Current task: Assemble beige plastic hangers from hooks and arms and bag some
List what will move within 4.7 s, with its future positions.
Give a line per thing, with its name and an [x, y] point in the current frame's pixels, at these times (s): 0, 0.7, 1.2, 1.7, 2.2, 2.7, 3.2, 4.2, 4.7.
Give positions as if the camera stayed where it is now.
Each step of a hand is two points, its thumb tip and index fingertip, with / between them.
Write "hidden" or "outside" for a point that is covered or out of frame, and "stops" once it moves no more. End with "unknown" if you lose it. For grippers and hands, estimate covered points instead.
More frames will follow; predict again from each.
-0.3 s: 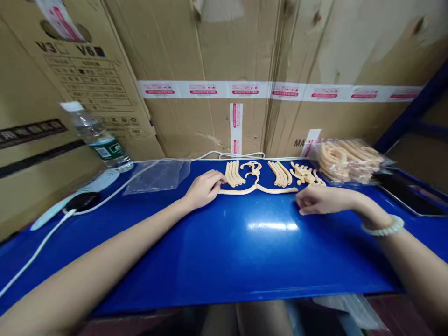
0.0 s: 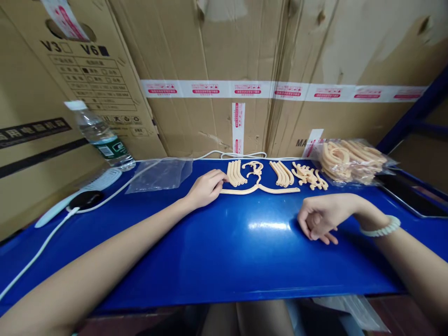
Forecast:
beige hanger arm: [230, 175] [230, 175] [230, 175] [230, 175] [230, 175] [230, 175] [230, 175] [230, 175] [221, 163]
left hand: [221, 181]/[229, 184] [220, 181]/[230, 183] [218, 182]/[233, 180] [217, 182]/[234, 181] [218, 181]/[234, 180] [222, 182]/[234, 180] [224, 181]/[234, 180] [227, 183]/[232, 185] [223, 169]/[230, 171]
right hand: [314, 244]/[312, 241] [323, 249]/[314, 243] [310, 241]/[314, 236] [307, 236]/[309, 240] [312, 245]/[306, 238] [287, 194]/[288, 192] [288, 190]/[292, 192] [268, 171]/[262, 166] [257, 158]/[255, 160]

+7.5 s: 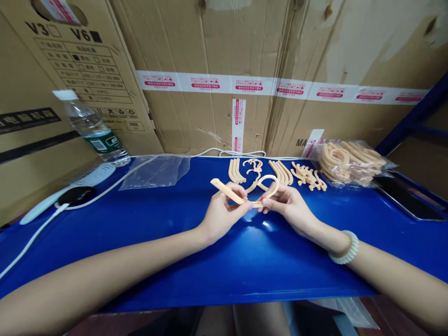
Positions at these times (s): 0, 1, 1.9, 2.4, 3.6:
beige hanger hook: [272, 184] [249, 182] [243, 190] [253, 191] [261, 178]
beige hanger arm: [233, 195] [230, 190] [230, 190] [238, 187] [242, 197]
beige hanger arm: [275, 170] [276, 169] [282, 169] [276, 185] [277, 200]
left hand: [253, 203]/[244, 199] [258, 205]/[244, 195] [259, 205]/[243, 191] [261, 211]/[250, 195] [231, 197]/[223, 194]
right hand: [259, 202]/[265, 201] [277, 182]/[273, 185] [270, 191]/[269, 183] [262, 208]/[261, 198] [291, 203]/[295, 201]

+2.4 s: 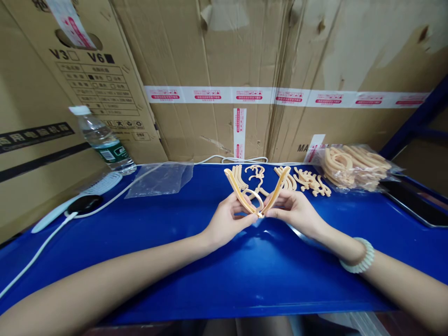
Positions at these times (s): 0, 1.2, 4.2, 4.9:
beige hanger hook: [255, 198] [262, 185] [258, 182] [258, 182]
beige hanger arm: [239, 194] [244, 204] [239, 208] [239, 208]
beige hanger arm: [277, 191] [279, 207] [284, 208] [284, 208]
left hand: [262, 218]/[251, 201] [232, 204]/[224, 202] [398, 256]/[394, 243] [228, 184]/[238, 185]
right hand: [263, 216]/[263, 205] [294, 209]/[298, 207] outside [263, 177]/[256, 173]

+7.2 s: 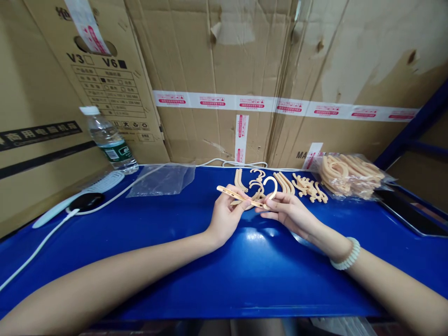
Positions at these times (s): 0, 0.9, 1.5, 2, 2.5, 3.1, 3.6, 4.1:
beige hanger hook: [272, 186] [268, 192] [258, 186] [256, 185] [245, 195] [254, 194] [250, 167] [262, 182]
beige hanger arm: [239, 196] [241, 194] [237, 194] [234, 192] [239, 196] [243, 195] [225, 177] [243, 204]
beige hanger arm: [281, 182] [281, 182] [280, 180] [275, 185] [276, 182] [278, 191] [279, 188] [279, 205]
left hand: [250, 199]/[246, 199] [266, 214]/[254, 199] [262, 208]/[249, 200] [261, 206]/[247, 198] [263, 214]/[250, 203] [262, 216]/[256, 210] [237, 182]/[235, 179] [230, 200]/[226, 195]
right hand: [264, 202]/[266, 204] [260, 210]/[262, 211] [281, 194]/[277, 197] [285, 181]/[282, 179] [265, 208]/[265, 197] [262, 216]/[266, 208] [285, 191]/[286, 186] [295, 216]/[297, 211]

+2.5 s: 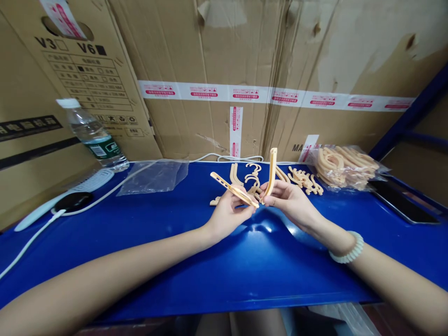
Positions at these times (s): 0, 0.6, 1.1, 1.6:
beige hanger hook: [240, 189] [250, 188] [244, 160] [257, 175]
beige hanger arm: [234, 190] [237, 189] [219, 171] [238, 197]
beige hanger arm: [272, 175] [274, 184] [276, 181] [276, 199]
left hand: [258, 208]/[246, 198] [258, 210]/[252, 204] [232, 176]/[230, 173] [225, 195]/[221, 190]
right hand: [261, 201]/[261, 191] [258, 209]/[262, 201] [281, 184]/[282, 179] [291, 208]/[293, 204]

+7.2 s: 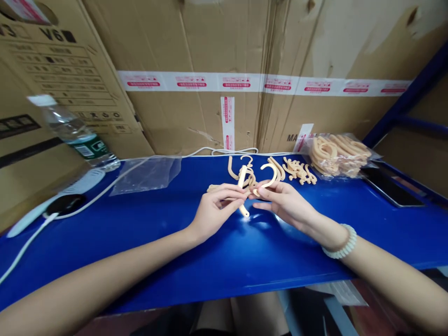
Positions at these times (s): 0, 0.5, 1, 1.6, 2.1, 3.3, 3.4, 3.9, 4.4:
beige hanger hook: [270, 174] [261, 182] [260, 181] [260, 183] [253, 190] [234, 182] [234, 182] [232, 188] [233, 194]
beige hanger arm: [242, 191] [224, 197] [221, 200] [220, 205] [226, 191] [221, 189] [221, 188] [221, 189] [221, 192]
beige hanger arm: [277, 169] [277, 169] [277, 169] [277, 169] [277, 169] [279, 160] [278, 162] [273, 159] [262, 184]
left hand: [245, 200]/[245, 202] [241, 202]/[229, 200] [239, 203]/[227, 205] [241, 207]/[231, 209] [249, 212]/[238, 194] [247, 208]/[233, 193] [248, 207]/[233, 193] [247, 206]/[233, 195] [247, 211]/[235, 197]
right hand: [257, 190]/[256, 190] [253, 198]/[251, 200] [252, 198]/[252, 200] [250, 201]/[253, 199] [243, 208]/[246, 210] [285, 155]/[283, 156] [287, 154]/[286, 154] [263, 182]/[262, 172] [249, 211]/[247, 201]

